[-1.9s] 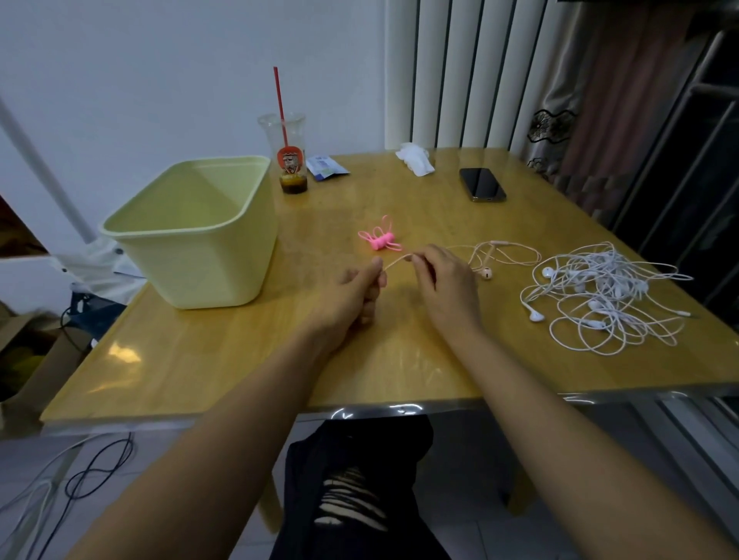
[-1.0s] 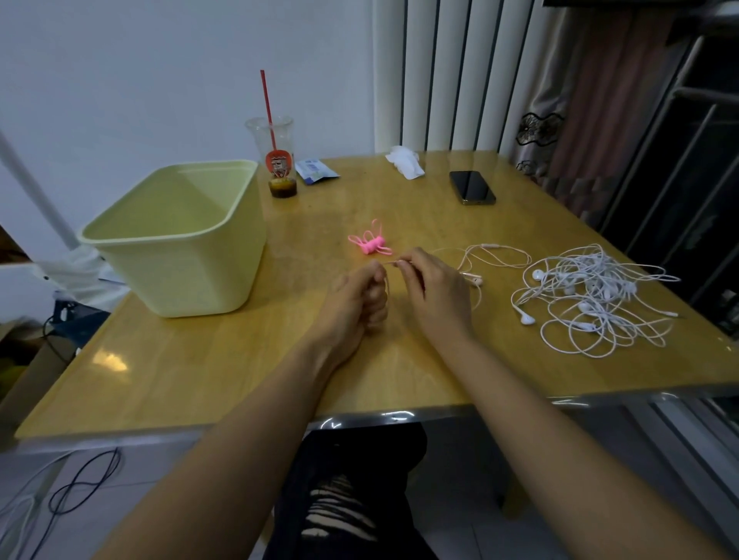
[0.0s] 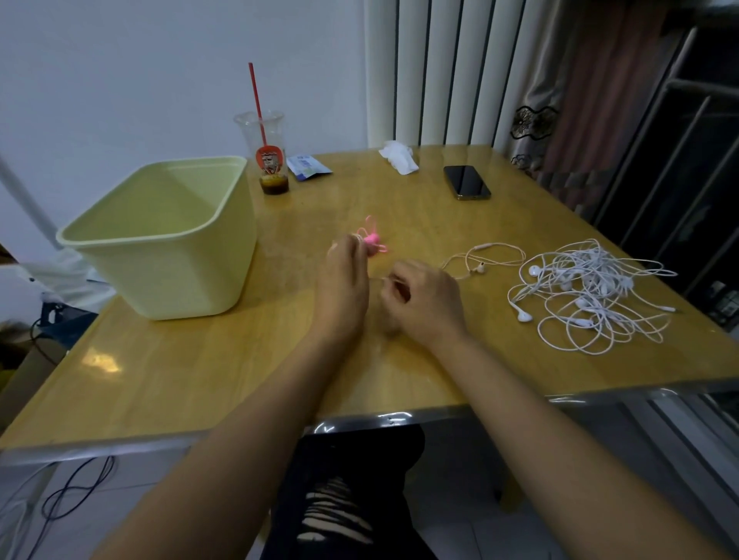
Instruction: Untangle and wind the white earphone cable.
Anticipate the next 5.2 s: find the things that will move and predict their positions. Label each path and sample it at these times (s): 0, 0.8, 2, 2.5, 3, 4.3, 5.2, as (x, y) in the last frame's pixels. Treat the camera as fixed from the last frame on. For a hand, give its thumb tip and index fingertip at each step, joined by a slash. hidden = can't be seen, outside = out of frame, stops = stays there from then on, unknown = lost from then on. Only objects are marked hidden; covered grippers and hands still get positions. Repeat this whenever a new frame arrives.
pale pink earphones: (376, 278) (398, 280) (400, 282) (390, 265) (363, 277) (375, 276) (363, 282)
left hand: (361, 245)/(368, 261) (387, 263)/(392, 290) (375, 275)/(367, 290) (375, 268)/(380, 292) (346, 225)/(363, 239) (366, 257)/(381, 287) (370, 266)/(378, 292)
right hand: (388, 278)/(392, 288) (406, 257)/(411, 273) (446, 250)/(440, 232) (412, 244)/(403, 256) (377, 287)/(365, 292) (382, 274)/(373, 257) (374, 267)/(381, 273)

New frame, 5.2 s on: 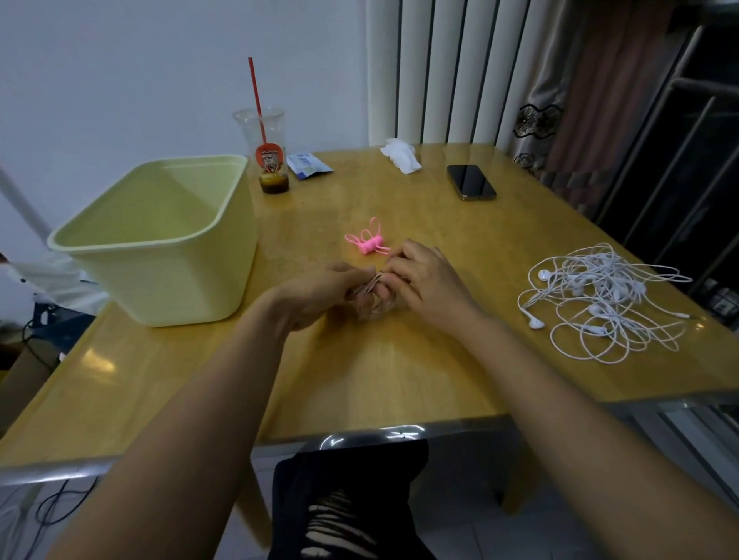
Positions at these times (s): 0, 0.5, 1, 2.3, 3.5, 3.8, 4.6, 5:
pale pink earphones: (369, 288) (328, 223) (347, 236) (345, 241) (367, 253) (383, 263) (376, 261) (378, 256)
pink magnetic cable tie: hidden hidden (374, 248) (354, 227) (399, 212) (394, 250) (367, 260) (373, 242)
bunch of pink cable ties: (369, 244) (365, 240) (376, 242) (423, 216) stops
left hand: (377, 271)/(385, 298) (316, 219)/(336, 237) (340, 228)/(349, 253) (365, 227)/(369, 248) (360, 235)/(372, 259) (370, 238)/(371, 266) (362, 230)/(369, 257) (364, 238)/(374, 240)
right hand: (381, 272)/(387, 277) (379, 255)/(359, 228) (363, 253)/(369, 240) (355, 261)/(359, 230) (399, 217)/(404, 230) (378, 251)/(375, 249) (373, 255)/(364, 257) (375, 241)/(369, 249)

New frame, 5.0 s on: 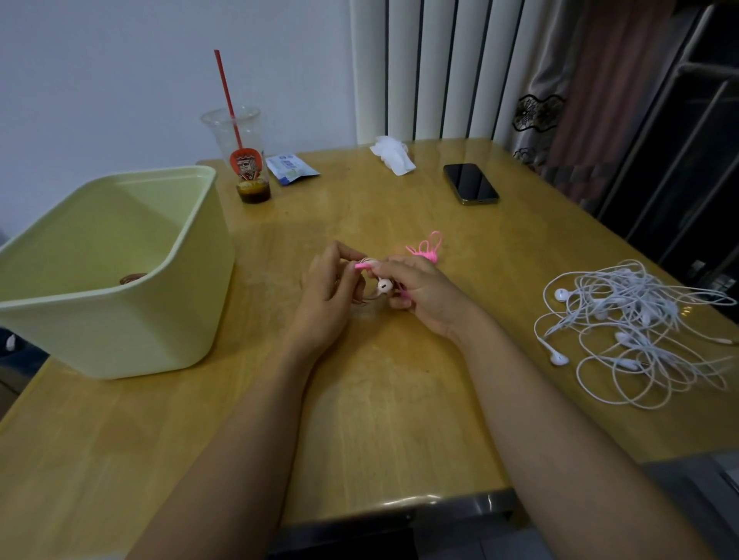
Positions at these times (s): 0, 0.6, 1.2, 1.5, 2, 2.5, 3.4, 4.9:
pale pink earphones: (372, 283) (362, 285) (347, 275) (351, 285) (359, 296) (361, 288) (368, 298) (335, 275)
pink magnetic cable tie: (365, 267) (342, 256) (341, 271) (345, 266) (354, 266) (357, 264) (361, 268) (331, 238)
left hand: (355, 262)/(366, 264) (348, 253)/(350, 273) (341, 254)/(342, 268) (348, 253)/(348, 269) (356, 254)/(354, 269) (359, 255)/(355, 272) (367, 272)/(357, 279) (330, 226)/(325, 236)
right hand: (367, 264)/(361, 274) (380, 256)/(362, 272) (354, 280)/(350, 267) (350, 276)/(360, 257) (349, 285)/(352, 280) (354, 276)/(356, 270) (369, 268)/(366, 265) (362, 273)/(350, 271)

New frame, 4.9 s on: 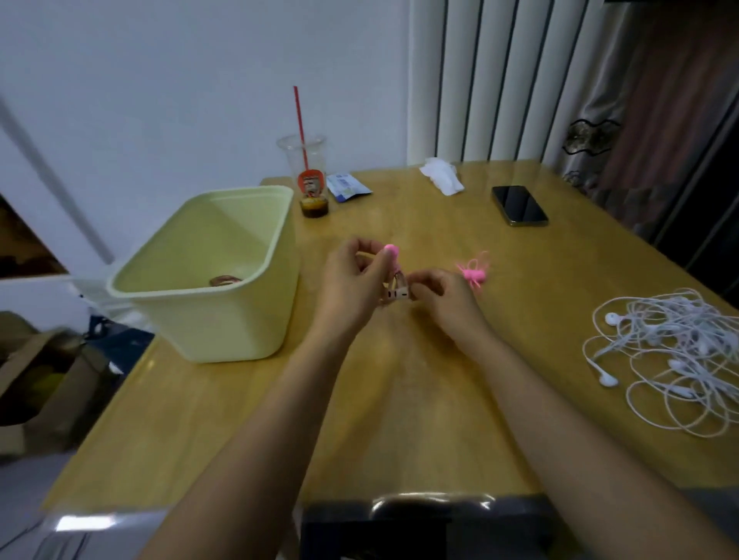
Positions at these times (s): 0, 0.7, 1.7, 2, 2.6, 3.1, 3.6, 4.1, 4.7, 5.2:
white earphones: (681, 341) (681, 341) (681, 341) (681, 341) (575, 267) (593, 320) (510, 282) (446, 294) (452, 331) (459, 322)
tangle of white earphones: (670, 356) (670, 356) (670, 356) (670, 356) (632, 333) (605, 340) stops
left hand: (391, 242)/(386, 251) (282, 222)/(266, 237) (445, 260)/(442, 260) (546, 293)/(548, 291) (522, 266)/(528, 273) (485, 245)/(506, 243) (453, 273)/(452, 274) (390, 249)/(402, 253) (471, 295)/(464, 283) (473, 279)/(462, 313)
right hand: (413, 286)/(402, 283) (301, 292)/(289, 280) (533, 290)/(518, 284) (639, 255)/(623, 239) (606, 254)/(612, 275) (501, 269)/(490, 235) (541, 278)/(537, 273) (471, 304)/(475, 313) (463, 292)/(452, 292) (472, 316)/(464, 302)

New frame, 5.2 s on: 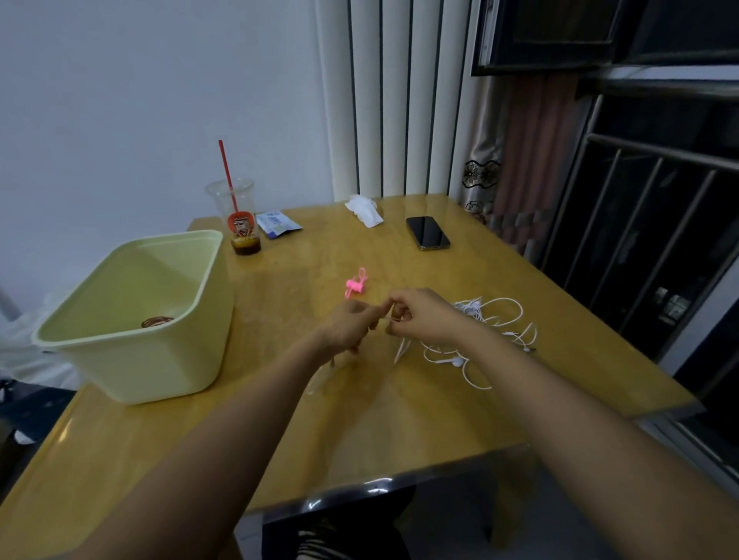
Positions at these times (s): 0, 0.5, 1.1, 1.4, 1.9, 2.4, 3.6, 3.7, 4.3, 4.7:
white earphones: (375, 335) (358, 303) (327, 266) (323, 262) (247, 345) (304, 303) (369, 380) (372, 376) (351, 368) (321, 376)
tangle of white earphones: (483, 335) (463, 334) (468, 354) stops
left hand: (384, 298)/(377, 327) (329, 272)/(346, 285) (298, 257)/(311, 271) (278, 258)/(297, 268) (331, 299)/(338, 265) (277, 302)/(276, 305) (387, 287)/(396, 303) (366, 283)/(389, 301) (364, 317)/(359, 324) (324, 303)/(336, 320)
right hand: (388, 329)/(381, 318) (461, 306)/(449, 313) (386, 281)/(377, 291) (396, 257)/(405, 273) (360, 292)/(358, 312) (395, 286)/(392, 301) (385, 309)/(388, 326) (387, 313)/(386, 330) (396, 309)/(395, 312) (398, 301)/(389, 302)

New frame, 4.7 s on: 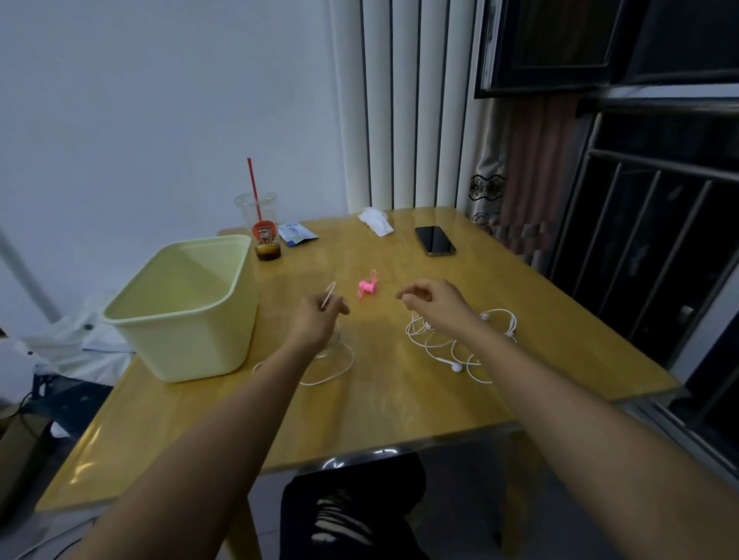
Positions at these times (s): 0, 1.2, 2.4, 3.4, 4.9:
white earphones: (337, 344) (359, 324) (370, 317) (366, 336) (377, 307)
left hand: (339, 296)/(349, 312) (343, 287)/(327, 312) (345, 259)/(363, 260) (345, 248)/(365, 257) (369, 278)/(370, 294)
right hand: (404, 296)/(396, 296) (410, 272)/(406, 284) (390, 264)/(373, 282) (376, 309)/(374, 326) (395, 271)/(401, 286)

